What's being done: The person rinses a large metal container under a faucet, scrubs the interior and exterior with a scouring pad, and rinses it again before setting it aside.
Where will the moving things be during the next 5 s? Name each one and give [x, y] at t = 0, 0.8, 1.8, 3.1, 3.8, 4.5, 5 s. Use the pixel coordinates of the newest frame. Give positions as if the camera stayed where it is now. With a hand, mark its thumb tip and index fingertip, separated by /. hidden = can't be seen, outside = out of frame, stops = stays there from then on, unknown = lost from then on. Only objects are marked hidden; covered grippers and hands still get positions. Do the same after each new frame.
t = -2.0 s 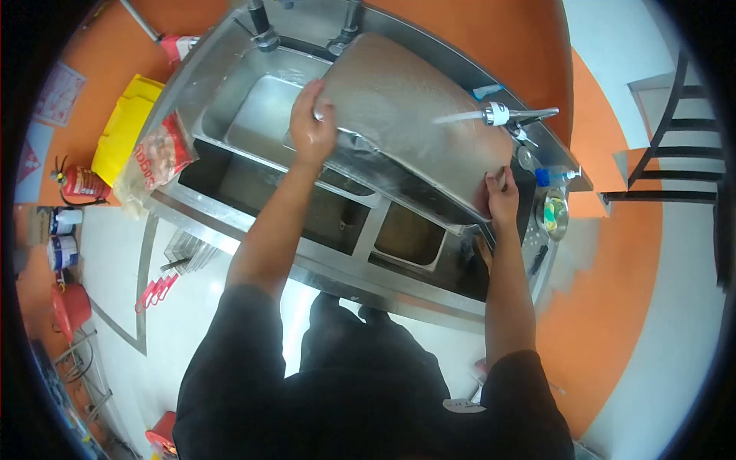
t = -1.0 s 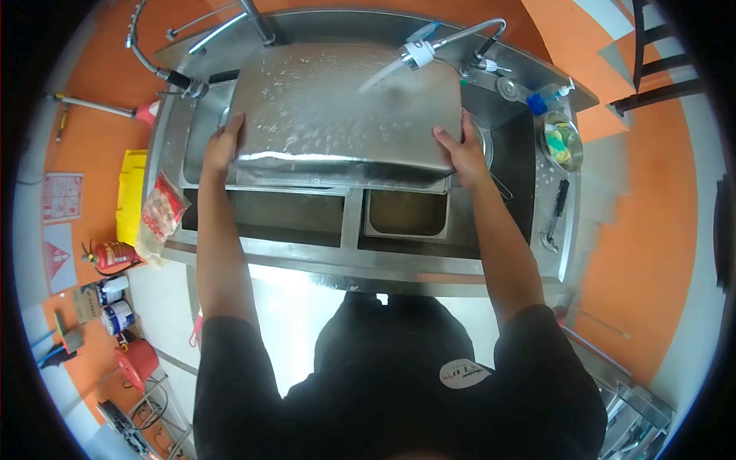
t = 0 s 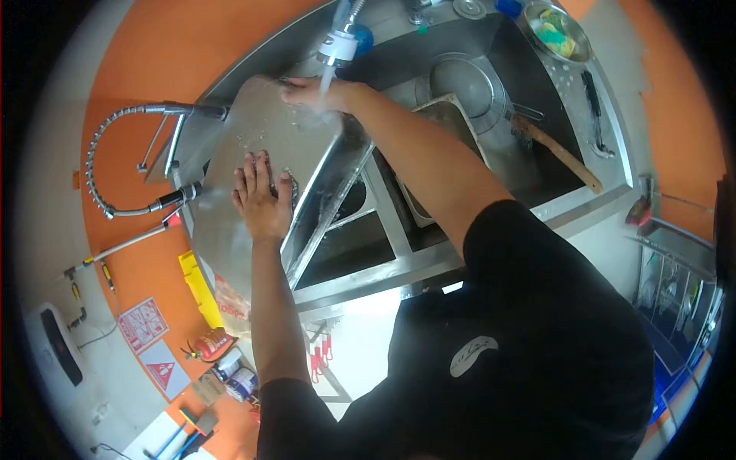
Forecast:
large stainless steel pan: [274, 184] hidden [343, 193] [342, 200] [366, 170] [365, 180] [376, 192]
flexible faucet spout with white nozzle: [338, 47] [338, 47] [338, 47] [338, 47] [284, 39] [277, 31] [290, 39]
right hand: [283, 99]/[294, 77] [312, 137]/[315, 112] [486, 136]/[461, 148] [413, 100]/[395, 64] [274, 47]/[290, 22] [258, 34]/[265, 3] [281, 59]/[289, 20]

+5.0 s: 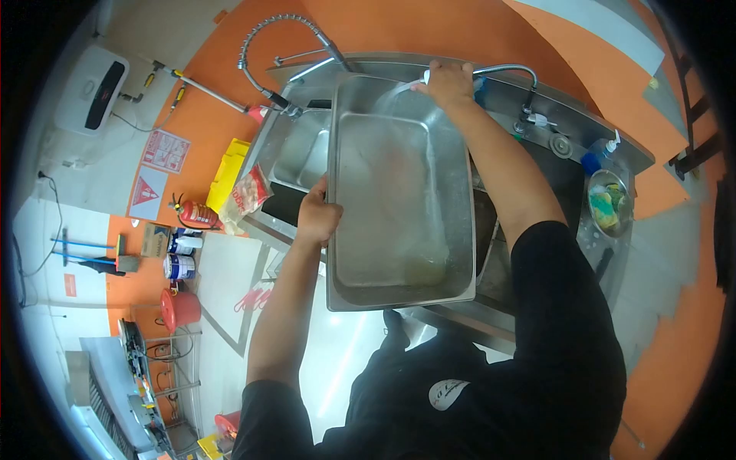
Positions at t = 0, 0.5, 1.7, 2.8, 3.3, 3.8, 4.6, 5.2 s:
large stainless steel pan: [399, 195] [379, 211] [362, 200] [366, 203] [386, 193] [389, 188] [395, 203] [408, 161]
flexible faucet spout with white nozzle: [430, 78] [430, 77] [440, 106] [448, 114] stops
left hand: [339, 207]/[344, 171] [315, 216]/[324, 182] [306, 201]/[310, 160] [308, 197]/[305, 159] [342, 196]/[340, 152] [334, 195]/[333, 151] [387, 172]/[362, 151] [308, 48]/[307, 61]
right hand: [415, 86]/[439, 67] [421, 84]/[432, 67] [438, 115]/[441, 98] [406, 206]/[393, 188] [411, 163]/[408, 152] [410, 175]/[408, 171] [458, 238]/[442, 239] [482, 230]/[480, 230]

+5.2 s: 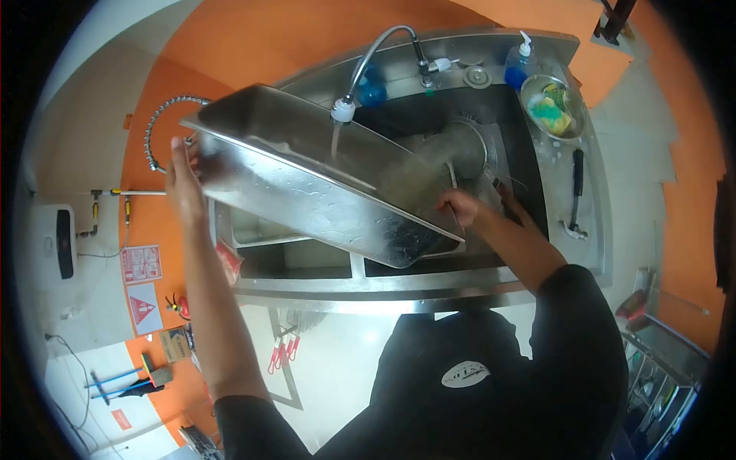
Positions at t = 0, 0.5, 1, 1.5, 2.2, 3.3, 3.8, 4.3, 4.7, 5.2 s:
large stainless steel pan: [322, 178] [243, 160] [227, 207] [217, 228] [222, 241] [237, 228] [239, 233] [232, 243] stops
flexible faucet spout with white nozzle: [343, 110] [343, 110] [343, 110] [343, 110] [343, 110] [346, 96] [319, 97] [325, 107] stops
left hand: [177, 138]/[190, 143] [113, 195]/[111, 188] [159, 254]/[156, 252] [177, 282]/[171, 282] [188, 298]/[177, 281] [199, 290]/[194, 286] [200, 298]/[190, 291] [205, 301]/[194, 297] [208, 309]/[197, 309] [222, 312]/[209, 309]
right hand: [437, 199]/[437, 200] [369, 159]/[361, 149] [337, 146]/[334, 129] [319, 182]/[320, 174] [297, 203]/[291, 197] [339, 119]/[355, 98] [310, 127]/[330, 97] [286, 228]/[270, 218] [291, 242]/[285, 241] [285, 244]/[285, 238]

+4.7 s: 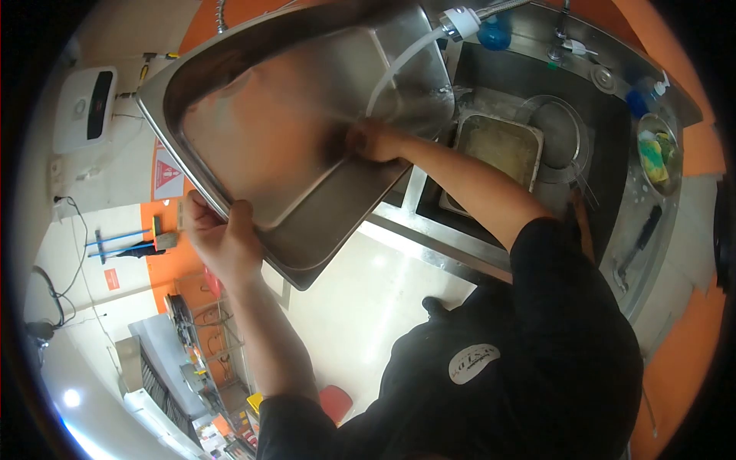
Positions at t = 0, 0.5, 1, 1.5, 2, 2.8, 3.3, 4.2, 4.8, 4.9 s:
large stainless steel pan: [297, 127] [300, 124] [294, 145] [309, 169] [318, 170] [322, 164] [326, 167] [325, 182] [331, 145] [330, 141]
left hand: [239, 196]/[225, 194] [254, 204]/[241, 196] [258, 225]/[240, 220] [283, 236]/[270, 236] [307, 236]/[297, 237] [317, 237]/[304, 231] [316, 243]/[302, 236] [316, 244]/[308, 244] [310, 199]/[304, 199] [308, 196]/[302, 196]
right hand: [355, 147]/[348, 144] [348, 147]/[349, 140] [331, 167]/[332, 164] [361, 165]/[353, 153] [383, 151]/[378, 142] [328, 205]/[322, 198] [313, 203]/[295, 206] [391, 136]/[394, 133] [340, 186]/[355, 192] [338, 212]/[355, 214]

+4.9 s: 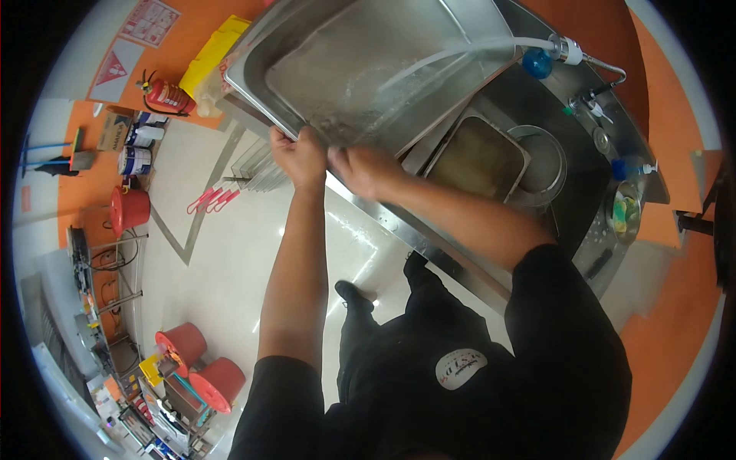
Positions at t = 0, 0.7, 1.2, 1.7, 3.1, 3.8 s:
large stainless steel pan: [368, 71] [361, 70] [363, 65] [353, 76] [398, 167] [367, 127]
left hand: [306, 124]/[299, 121] [308, 122]/[302, 121] [300, 117]/[295, 117] [293, 129]/[281, 130] [348, 301]/[341, 318] [266, 182]/[264, 190]
right hand: [334, 156]/[347, 165] [411, 70]/[412, 64] [328, 152]/[339, 162] [443, 90]/[441, 87] [445, 120]/[425, 105] [503, 146]/[490, 135]

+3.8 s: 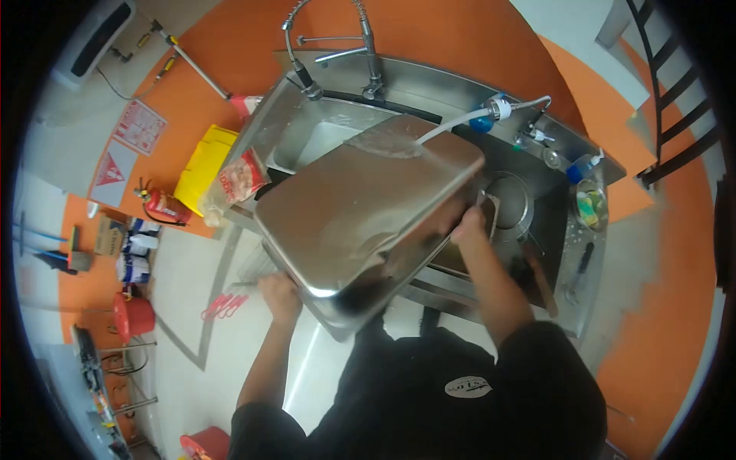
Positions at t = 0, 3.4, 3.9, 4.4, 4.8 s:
large stainless steel pan: [368, 219] hidden hidden [243, 147] [233, 123]
right hand: [473, 201]/[461, 196] [439, 133]/[462, 130] [465, 166]/[473, 168] [509, 326]/[508, 320] [499, 424]/[497, 422]

